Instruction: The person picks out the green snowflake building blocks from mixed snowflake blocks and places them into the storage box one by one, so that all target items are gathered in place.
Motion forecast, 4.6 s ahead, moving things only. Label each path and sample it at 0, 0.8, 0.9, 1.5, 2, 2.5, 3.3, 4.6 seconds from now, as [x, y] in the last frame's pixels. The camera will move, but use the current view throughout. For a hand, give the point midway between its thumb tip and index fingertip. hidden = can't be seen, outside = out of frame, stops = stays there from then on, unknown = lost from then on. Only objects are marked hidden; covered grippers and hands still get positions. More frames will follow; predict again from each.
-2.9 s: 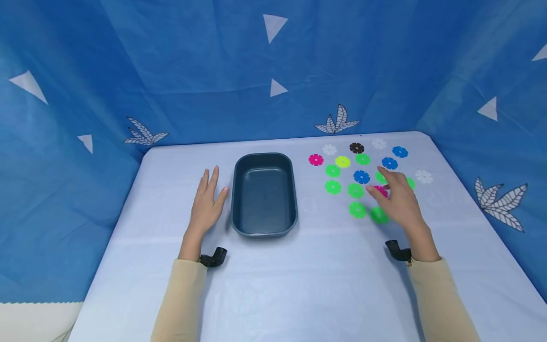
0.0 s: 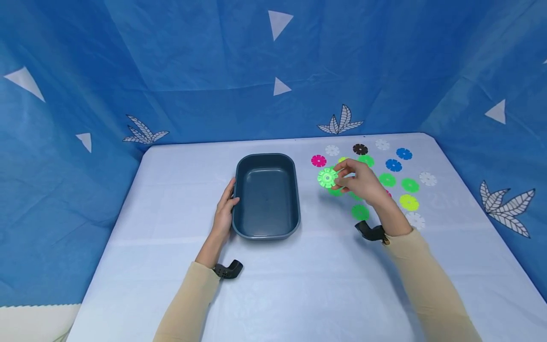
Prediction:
green snowflake block: [327, 178] [264, 172] [263, 173] [260, 178] stops
right hand: [335, 176] [269, 170] [267, 171] [264, 175] [262, 173] [286, 174] [367, 201] [366, 212]

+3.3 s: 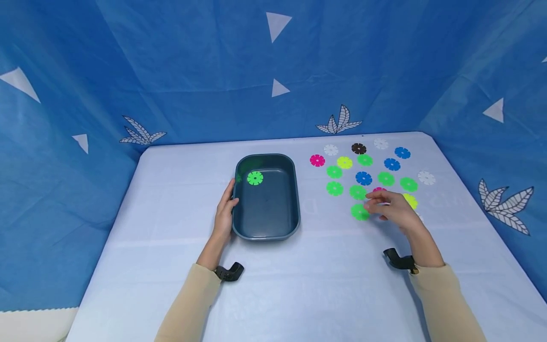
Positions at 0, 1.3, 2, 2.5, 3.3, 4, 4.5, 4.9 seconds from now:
green snowflake block: [360, 212] [359, 211] [341, 195] [294, 180] [260, 190] [257, 193] stops
right hand: [366, 201] [365, 212] [349, 193] [299, 177] [263, 188] [260, 191] [257, 189] [267, 177]

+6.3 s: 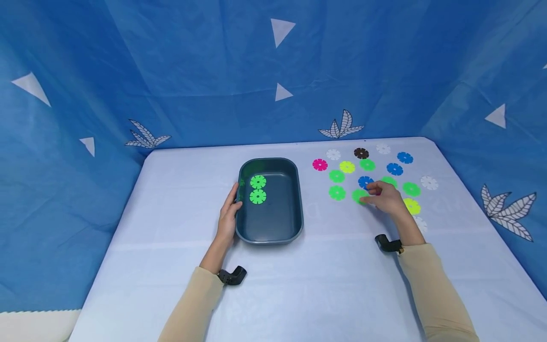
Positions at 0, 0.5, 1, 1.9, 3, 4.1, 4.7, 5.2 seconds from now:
green snowflake block: [361, 196] [360, 196] [361, 197] [312, 182] [261, 210] [258, 212] stops
right hand: [365, 194] [365, 198] [369, 194] [318, 180] [263, 207] [262, 209] [261, 208] [304, 184]

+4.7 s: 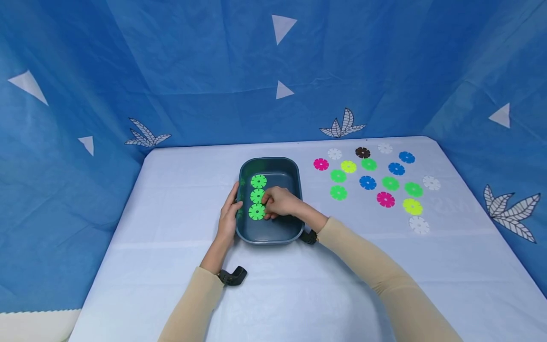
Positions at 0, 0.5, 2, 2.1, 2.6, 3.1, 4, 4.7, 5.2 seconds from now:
green snowflake block: [338, 193] hidden [339, 191] [340, 191] [336, 187] [302, 182] [258, 224] [258, 229] [257, 229]
right hand: [262, 208] [305, 184] [344, 192] [345, 191] [343, 184] [309, 181] [261, 222] [260, 228] [261, 227]

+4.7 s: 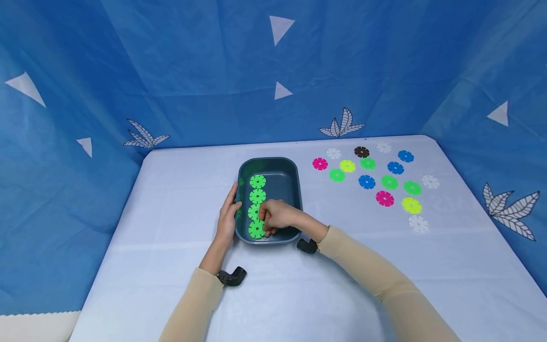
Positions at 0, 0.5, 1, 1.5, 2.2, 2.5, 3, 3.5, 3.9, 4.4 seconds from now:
green snowflake block: [337, 175] [337, 175] [337, 175] [337, 175] [337, 175] [337, 175] [336, 175] [336, 175] [319, 170] [279, 200]
right hand: [260, 228] [260, 227] [276, 203] [339, 164] [339, 175] [340, 176] [340, 176] [343, 173] [326, 168] [283, 196]

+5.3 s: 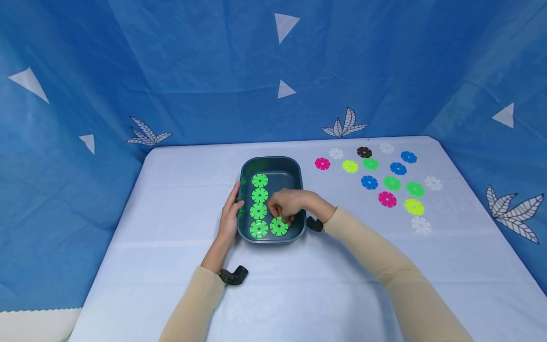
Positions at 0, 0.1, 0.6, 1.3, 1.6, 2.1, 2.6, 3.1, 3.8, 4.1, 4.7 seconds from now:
green snowflake block: [371, 164] [371, 164] [371, 164] [371, 164] [371, 164] [371, 164] [371, 164] [370, 163] [367, 160] [349, 161] [297, 175]
right hand: [280, 221] [280, 221] [279, 223] [314, 197] [351, 174] [380, 156] [375, 162] [375, 164] [375, 158] [355, 157] [302, 169]

